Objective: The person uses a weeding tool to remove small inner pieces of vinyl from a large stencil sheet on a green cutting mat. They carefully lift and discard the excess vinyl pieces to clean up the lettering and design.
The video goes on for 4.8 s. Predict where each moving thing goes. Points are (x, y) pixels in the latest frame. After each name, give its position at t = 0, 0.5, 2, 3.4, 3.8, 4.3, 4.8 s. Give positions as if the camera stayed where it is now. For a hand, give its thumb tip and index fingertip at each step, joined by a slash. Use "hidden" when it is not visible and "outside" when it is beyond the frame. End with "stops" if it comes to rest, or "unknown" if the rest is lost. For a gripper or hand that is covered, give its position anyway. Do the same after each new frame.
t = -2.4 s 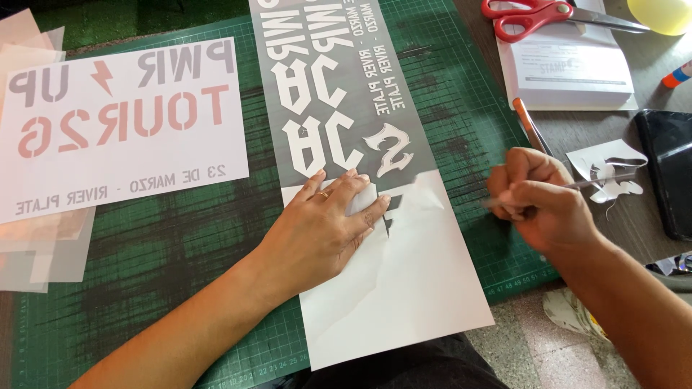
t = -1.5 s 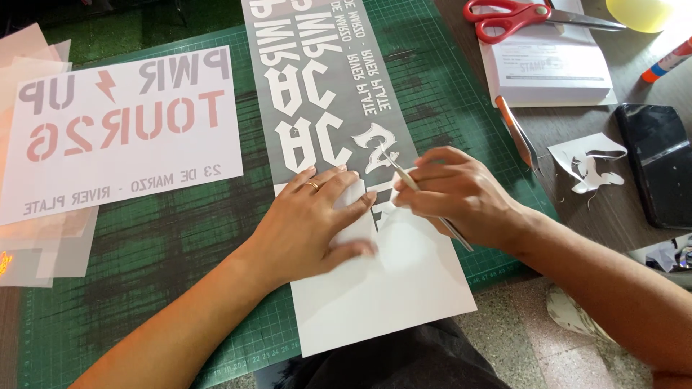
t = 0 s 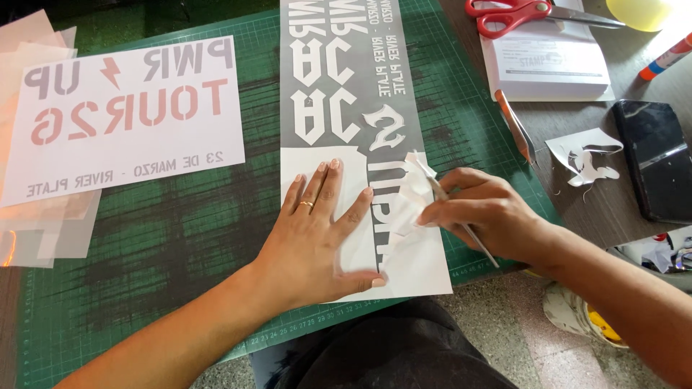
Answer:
metal weeding tool: (458, 218) (398, 228) (418, 285) (508, 212) (499, 272) (482, 244) (460, 191)
white vinyl scrap with U-shaped cutouts: (414, 221) (406, 213) (404, 213) (420, 205) (416, 206) (417, 209) (407, 195)
left hand: (383, 283)/(370, 190) (367, 270)/(367, 183) (366, 268)/(368, 181) (376, 285)/(402, 232) (395, 320)/(412, 271) (394, 350)/(420, 280) (389, 350)/(417, 281)
right hand: (437, 213)/(424, 218) (388, 245)/(393, 243) (405, 294)/(415, 299) (477, 225)/(509, 229) (433, 288)/(477, 288) (447, 245)/(454, 253) (451, 201)/(449, 219)

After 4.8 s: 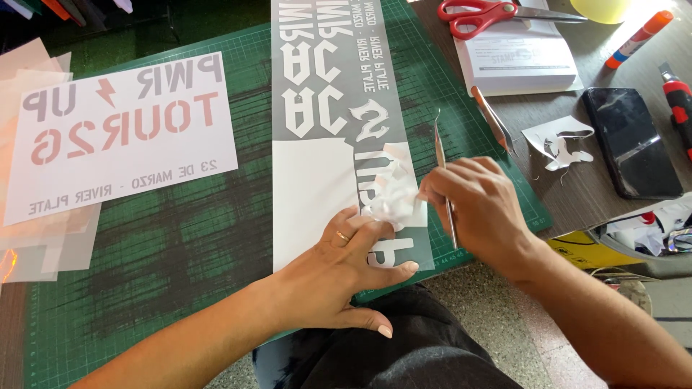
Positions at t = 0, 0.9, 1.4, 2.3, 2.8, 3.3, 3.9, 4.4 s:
metal weeding tool: (446, 182) (399, 132) (410, 99) (429, 153) (421, 119) (438, 70) (544, 87) (642, 103)
white vinyl scrap with U-shaped cutouts: (396, 188) (384, 179) (389, 173) (382, 163) (383, 149) (386, 118) (517, 83) (585, 159)
left hand: (387, 334)/(411, 270) (388, 336)/(412, 274) (386, 338)/(410, 276) (389, 345)/(418, 265) (388, 347)/(419, 266) (386, 348)/(418, 266) (393, 331)/(416, 266) (339, 206)/(343, 195)
right hand: (438, 192)/(437, 209) (389, 141)/(402, 152) (424, 103)/(407, 122) (404, 174)/(433, 164) (395, 137)/(424, 136) (413, 84)/(435, 85) (579, 26)/(591, 26) (596, 104)/(636, 111)

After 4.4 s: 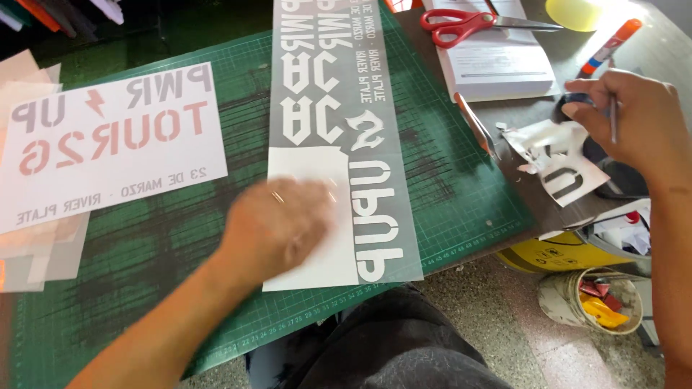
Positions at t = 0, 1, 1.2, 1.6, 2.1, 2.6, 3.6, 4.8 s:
metal weeding tool: (613, 106) (476, 166) (427, 135) (425, 148) (413, 161) (419, 139) (405, 151) (393, 161)
white vinyl scrap with angular cutouts: (310, 168) (310, 168) (310, 168) (310, 168) (310, 168) (355, 175) (361, 178) (336, 196)
left hand: (325, 209)/(329, 199) (341, 247)/(320, 180) (358, 245)/(328, 185) (338, 223)/(327, 183) (362, 181)/(349, 140) (349, 148)/(352, 151) (336, 170)/(337, 180) (275, 178)/(284, 160)
right hand: (571, 108)/(608, 114) (449, 165)/(437, 134) (412, 133)/(401, 140) (397, 148)/(403, 142) (386, 162)/(387, 157) (396, 127)/(381, 115) (383, 148)/(376, 125) (368, 162)/(368, 151)

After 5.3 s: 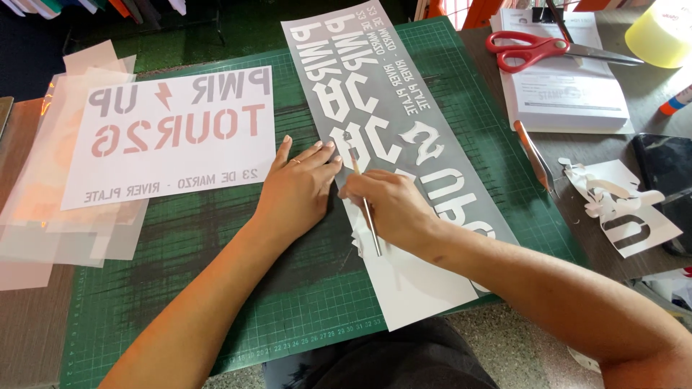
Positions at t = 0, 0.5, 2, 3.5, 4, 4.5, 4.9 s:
metal weeding tool: (365, 205) (429, 234) (457, 242) hidden (515, 265) (510, 261) (536, 270)
white vinyl scrap with angular cutouts: (363, 225) (387, 232) (436, 235) (618, 208) stops
left hand: (329, 177)/(340, 164) (350, 190)/(340, 159) (403, 283)/(385, 191) (392, 252)/(387, 198) (426, 264)/(425, 217) (442, 267)/(436, 213) (438, 255)/(443, 223)
right hand: (349, 203)/(364, 205) (405, 237)/(424, 251) (430, 232)/(430, 231) unknown

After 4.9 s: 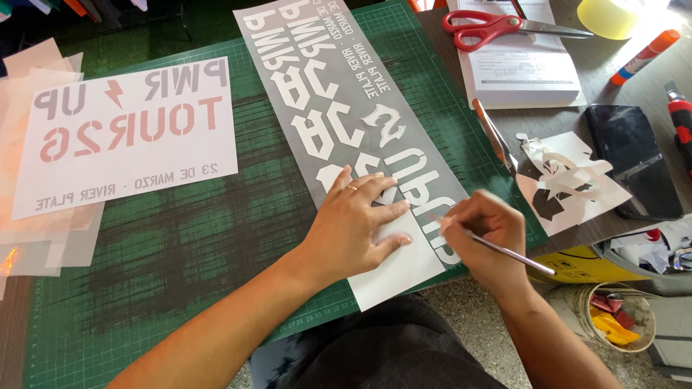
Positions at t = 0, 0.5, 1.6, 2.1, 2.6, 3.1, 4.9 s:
metal weeding tool: (494, 246) (449, 210) (449, 212) (454, 217) (386, 281) (506, 330) (578, 263)
long white vinyl scrap strip: (394, 265) (396, 262) (387, 268) (375, 291) (370, 296) (416, 323) (500, 260)
left hand: (403, 240)/(407, 208) (408, 209)/(406, 209) (343, 303)/(354, 313) (373, 374)/(370, 357) (330, 277)/(341, 247) (368, 288)/(341, 247) (377, 279)/(393, 253)
right hand: (444, 221)/(449, 223) (431, 212)/(424, 193) (430, 212)/(427, 199) (426, 215)/(430, 193) (365, 264)/(359, 271) (452, 326)/(480, 330) (548, 241)/(565, 271)

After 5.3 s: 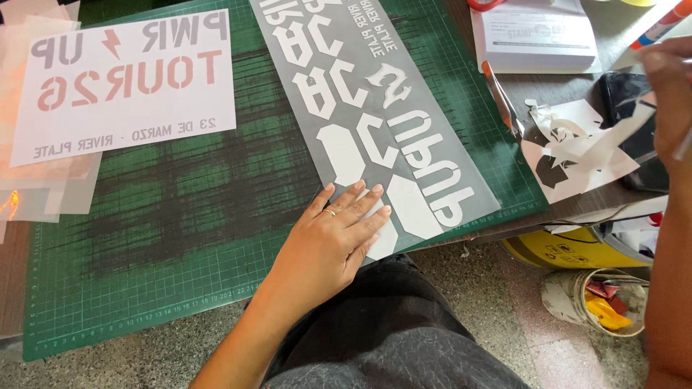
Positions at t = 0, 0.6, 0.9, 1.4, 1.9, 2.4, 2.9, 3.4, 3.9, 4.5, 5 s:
metal weeding tool: (559, 235) (528, 247) (512, 253) (506, 259) (515, 187) (520, 167) (567, 156) (567, 292) (513, 283) (524, 261) (575, 266)
long white vinyl scrap strip: (514, 185) (536, 146) stops
small pointed white vinyl piece: hidden hidden (415, 205) (415, 205) (413, 204) (419, 198) (461, 177) (435, 313) (423, 278) (422, 267) (421, 258)
tiny white vinyl triangle: hidden hidden hidden hidden hidden hidden hidden (434, 221) (434, 221) (436, 222) (460, 239)
left hand: (373, 239)/(388, 213) (373, 240)/(387, 216) (395, 275)/(405, 234) (393, 276)/(407, 234) (386, 273)/(408, 236) (390, 276)/(409, 238) (393, 282)/(408, 235) (431, 323)/(434, 285) (420, 275)/(408, 277) (410, 265)/(413, 263) (410, 258)/(409, 258)

